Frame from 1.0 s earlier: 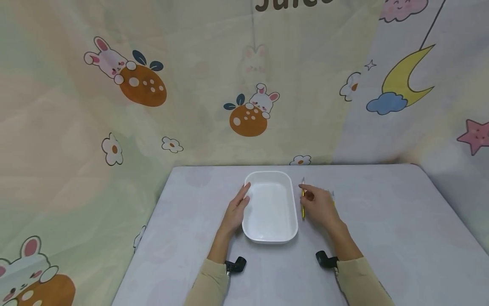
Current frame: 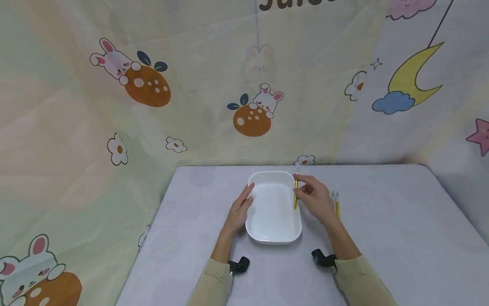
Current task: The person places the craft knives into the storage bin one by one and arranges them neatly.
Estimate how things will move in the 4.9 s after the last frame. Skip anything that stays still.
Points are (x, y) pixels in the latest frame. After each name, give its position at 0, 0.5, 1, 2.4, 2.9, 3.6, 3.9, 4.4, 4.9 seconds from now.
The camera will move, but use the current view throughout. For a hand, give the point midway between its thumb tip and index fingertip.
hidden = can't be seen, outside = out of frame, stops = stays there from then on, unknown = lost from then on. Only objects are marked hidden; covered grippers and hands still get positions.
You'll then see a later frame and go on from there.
yellow craft knife: (296, 190) (283, 194) (271, 195) (265, 215) (264, 216) (260, 217) (256, 217) stops
right hand: (296, 184) (282, 187) (270, 189) (261, 210) (261, 213) (261, 212) (262, 209) (268, 193) (277, 189)

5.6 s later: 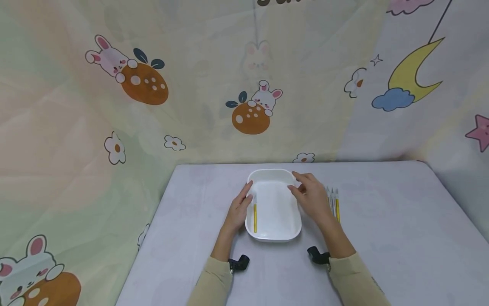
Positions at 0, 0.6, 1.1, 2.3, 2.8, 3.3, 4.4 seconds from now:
right hand: (293, 180) (303, 180) (309, 184) (319, 191) (319, 191) (318, 193) (313, 201)

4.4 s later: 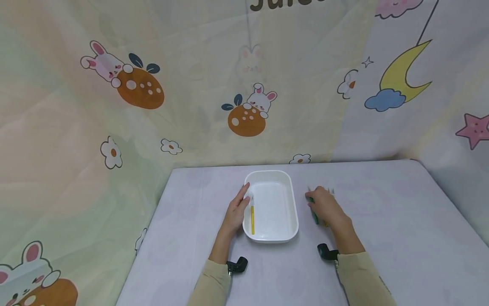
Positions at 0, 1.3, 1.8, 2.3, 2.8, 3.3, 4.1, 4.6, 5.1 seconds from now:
green craft knife: (313, 207) (312, 205) (310, 200) (307, 193) (297, 191) (288, 193) (278, 195) (272, 197) (267, 200)
right hand: (310, 201) (309, 193) (308, 190) (306, 182) (297, 181) (287, 184) (276, 186) (271, 189) (265, 192)

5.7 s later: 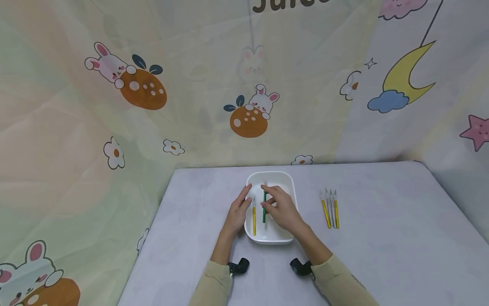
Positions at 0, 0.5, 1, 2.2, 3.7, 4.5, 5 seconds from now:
green craft knife: (264, 205) (263, 209) (263, 217) (262, 221) stops
right hand: (262, 196) (260, 202) (259, 209) (259, 219) (260, 210) (280, 186) (293, 182)

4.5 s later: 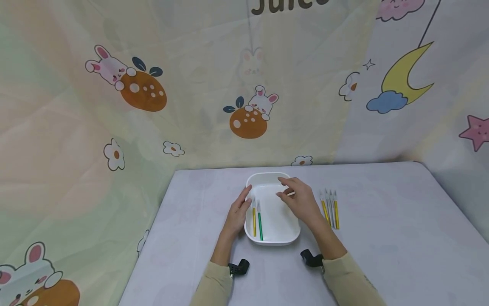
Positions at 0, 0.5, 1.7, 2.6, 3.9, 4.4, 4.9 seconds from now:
right hand: (280, 187) (292, 183) (309, 185) (316, 188) (320, 195) (319, 198) (317, 201)

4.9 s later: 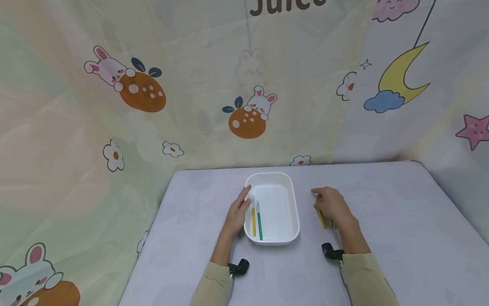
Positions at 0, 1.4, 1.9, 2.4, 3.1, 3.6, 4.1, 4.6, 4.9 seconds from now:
yellow craft knife: (319, 211) (319, 211) (316, 212) (316, 211) (311, 201) (305, 194) (298, 196) (294, 194) (290, 197)
right hand: (316, 200) (314, 200) (313, 200) (311, 198) (308, 185) (304, 180) (298, 181) (296, 180) (291, 182)

